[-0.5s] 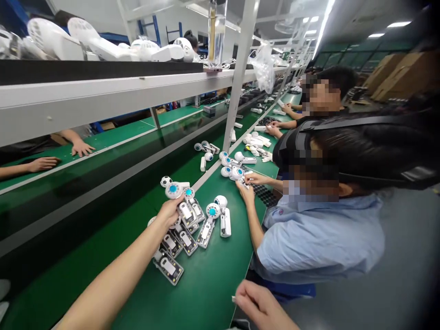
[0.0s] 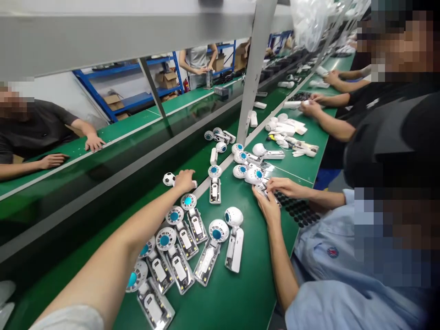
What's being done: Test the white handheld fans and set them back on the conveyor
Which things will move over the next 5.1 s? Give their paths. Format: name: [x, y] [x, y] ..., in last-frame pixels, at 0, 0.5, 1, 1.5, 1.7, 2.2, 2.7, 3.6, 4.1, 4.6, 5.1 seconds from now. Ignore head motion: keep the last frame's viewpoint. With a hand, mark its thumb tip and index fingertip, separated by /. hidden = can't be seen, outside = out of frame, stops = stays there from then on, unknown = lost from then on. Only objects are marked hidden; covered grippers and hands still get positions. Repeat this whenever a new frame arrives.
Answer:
white charging cable: outside [245, 325] outside outside outside outside outside outside outside outside outside
soccer-ball pattern handheld fan: [177, 182] [141, 217] [122, 305] [129, 285] [140, 267] [146, 257] [131, 284] stops
white handheld fan: outside outside outside outside outside outside [32, 281] hidden hidden outside outside
left hand: [197, 182]/[197, 177] [143, 229]/[149, 223] outside/[110, 312] [137, 279]/[127, 269] [150, 260]/[140, 250] [161, 246]/[153, 237] [79, 244]/[69, 244] outside/[116, 324] outside [154, 275]/[146, 268] outside
right hand: [275, 199]/[248, 194] [242, 316]/outside outside outside [171, 304]/[171, 311] [181, 282]/[186, 287] [177, 302]/[188, 313] outside outside outside outside

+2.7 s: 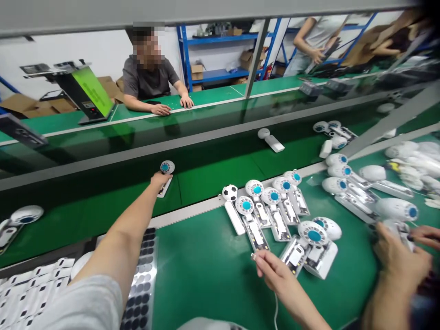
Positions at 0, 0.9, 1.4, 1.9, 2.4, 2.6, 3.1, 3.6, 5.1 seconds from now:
white charging cable: [276, 303] outside outside outside outside outside outside outside outside
white handheld fan: [165, 179] outside outside [216, 247] [205, 283] stops
white handheld fan: [78, 296] [78, 296] [78, 296] [78, 296] [81, 285] [46, 301] [157, 290] [194, 297] [207, 295]
left hand: [174, 172]/[168, 168] [225, 253]/[219, 239] [226, 268]/[220, 251] [224, 224]/[216, 215] [99, 274]/[77, 275] [73, 275]/[63, 277] [139, 257]/[168, 267] [205, 272]/[202, 277] [213, 278]/[210, 274]
right hand: [255, 256]/[257, 269] [226, 285]/[229, 295] [225, 298]/[230, 314] [247, 295]/[247, 302] [219, 261]/[218, 268] [224, 301]/[227, 306] [212, 313]/[215, 322] [205, 319]/outside [230, 312]/[235, 329]

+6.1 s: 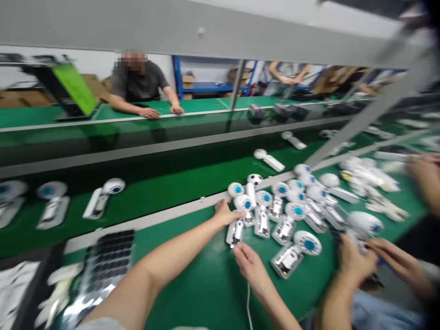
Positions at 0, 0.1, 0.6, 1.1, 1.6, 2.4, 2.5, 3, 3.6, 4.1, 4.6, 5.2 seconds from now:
white charging cable: [248, 295] [247, 292] [230, 288] [230, 325] outside outside outside outside [253, 317] [230, 260] [247, 310] outside
white handheld fan: [237, 194] [241, 202] stops
white handheld fan: [239, 220] [228, 217] stops
white handheld fan: [104, 197] [104, 197] [118, 194] [182, 253] [187, 272] [205, 291] [203, 294] [202, 270] [195, 187] [209, 173] [209, 173] hidden
white handheld fan: [53, 204] [53, 204] [53, 204] [53, 204] [53, 204] [53, 204] [53, 204] [53, 204] [53, 204] [53, 204] [141, 184] [177, 251]
left hand: [233, 208]/[223, 197] [220, 201]/[211, 191] [140, 186]/[125, 187] [190, 215]/[192, 225] [202, 235]/[199, 230] [206, 236]/[210, 243] [202, 232]/[209, 240] [208, 249]/[208, 240] [188, 185]/[188, 183] [208, 172]/[200, 171] [152, 177]/[143, 177] [193, 225]/[187, 229]
right hand: [231, 246]/[234, 256] [230, 245]/[233, 255] [213, 240]/[215, 250] [198, 253]/[198, 264] [196, 273]/[199, 284] [205, 279]/[208, 294] [205, 277]/[209, 292] [204, 269]/[206, 280] [229, 261]/[226, 268] [232, 257]/[232, 269] [227, 252]/[226, 263] [196, 254]/[196, 261]

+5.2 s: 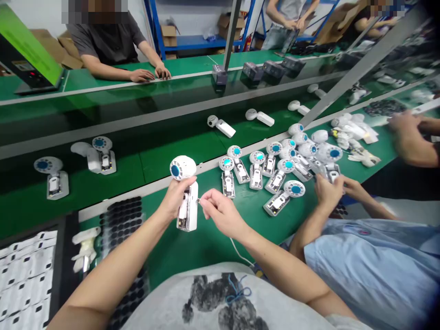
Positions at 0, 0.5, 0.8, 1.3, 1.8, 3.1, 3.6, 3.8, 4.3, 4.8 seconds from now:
white charging cable: [235, 247] [237, 254] [238, 258] [234, 253] [235, 230] hidden [237, 241] [238, 244] [241, 233] [239, 211]
white handheld fan: [186, 192] [194, 203] [196, 203] [196, 208] [174, 157] [199, 139] hidden hidden hidden hidden
white handheld fan: [105, 154] [105, 154] [105, 154] [105, 154] [105, 154] [169, 146] [195, 182] [200, 192] [176, 156] [240, 124]
white handheld fan: [88, 155] [88, 155] [88, 155] [88, 155] [88, 155] [88, 155] [88, 155] [88, 155] [88, 155] [162, 122]
left hand: [196, 179]/[191, 184] [207, 189]/[201, 188] [206, 188]/[202, 191] [212, 196]/[207, 191] [182, 152]/[180, 153] [175, 142]/[175, 151] [208, 173]/[204, 179] [214, 185]/[211, 181] [184, 154]/[181, 156] [171, 127]/[167, 129]
right hand: [201, 200]/[202, 206] [205, 207]/[208, 213] [207, 209]/[209, 214] [202, 213]/[205, 219] [220, 197]/[221, 206] unknown

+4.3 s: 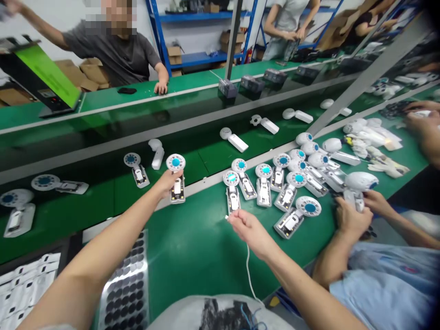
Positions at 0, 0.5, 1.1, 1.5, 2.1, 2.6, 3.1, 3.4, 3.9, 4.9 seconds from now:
white charging cable: [248, 266] [246, 237] [247, 247] [246, 272] [247, 267] [249, 250] [249, 243] [247, 257] [244, 280] [248, 255]
white handheld fan: [177, 177] [243, 141] stops
white handheld fan: [157, 153] [162, 146] [186, 167] [203, 203] [191, 196] [205, 155] [213, 153] stops
white handheld fan: [136, 170] [136, 170] [136, 170] [136, 170] [136, 170] [136, 170] [181, 145] [183, 171] [197, 222] [196, 163]
left hand: [187, 171]/[184, 173] [174, 143]/[171, 144] [196, 158]/[193, 164] [218, 192]/[213, 192] [199, 187]/[198, 183] [206, 153]/[200, 153] [185, 150]/[179, 150] [194, 165]/[189, 168] [215, 199]/[208, 197] [199, 158]/[195, 158]
right hand: [228, 215]/[233, 223] [231, 208]/[234, 221] [227, 201]/[227, 208] [214, 211]/[214, 217] [223, 215]/[228, 222] [231, 214]/[236, 225] [233, 207]/[237, 218] [225, 205]/[226, 213] [212, 220]/[213, 227] [225, 213]/[231, 223]

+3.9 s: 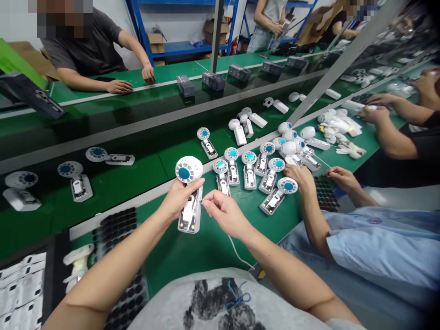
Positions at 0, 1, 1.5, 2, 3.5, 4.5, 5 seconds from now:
white charging cable: [234, 247] [237, 229] [234, 211] [239, 216] [237, 251] [235, 254] [262, 239]
white handheld fan: [190, 193] [186, 152] [201, 150] stops
white handheld fan: [110, 157] [110, 157] [135, 147] [170, 143] [202, 194] [192, 155] [190, 147]
left hand: [206, 181]/[199, 181] [188, 148]/[184, 148] [140, 144]/[125, 156] [160, 149]/[159, 147] [198, 178]/[195, 189] unknown
right hand: [204, 201]/[205, 207] [216, 196]/[221, 204] [221, 189]/[225, 201] [220, 184]/[224, 193] [205, 204]/[207, 210] [207, 207]/[208, 213] [256, 196]/[260, 198]

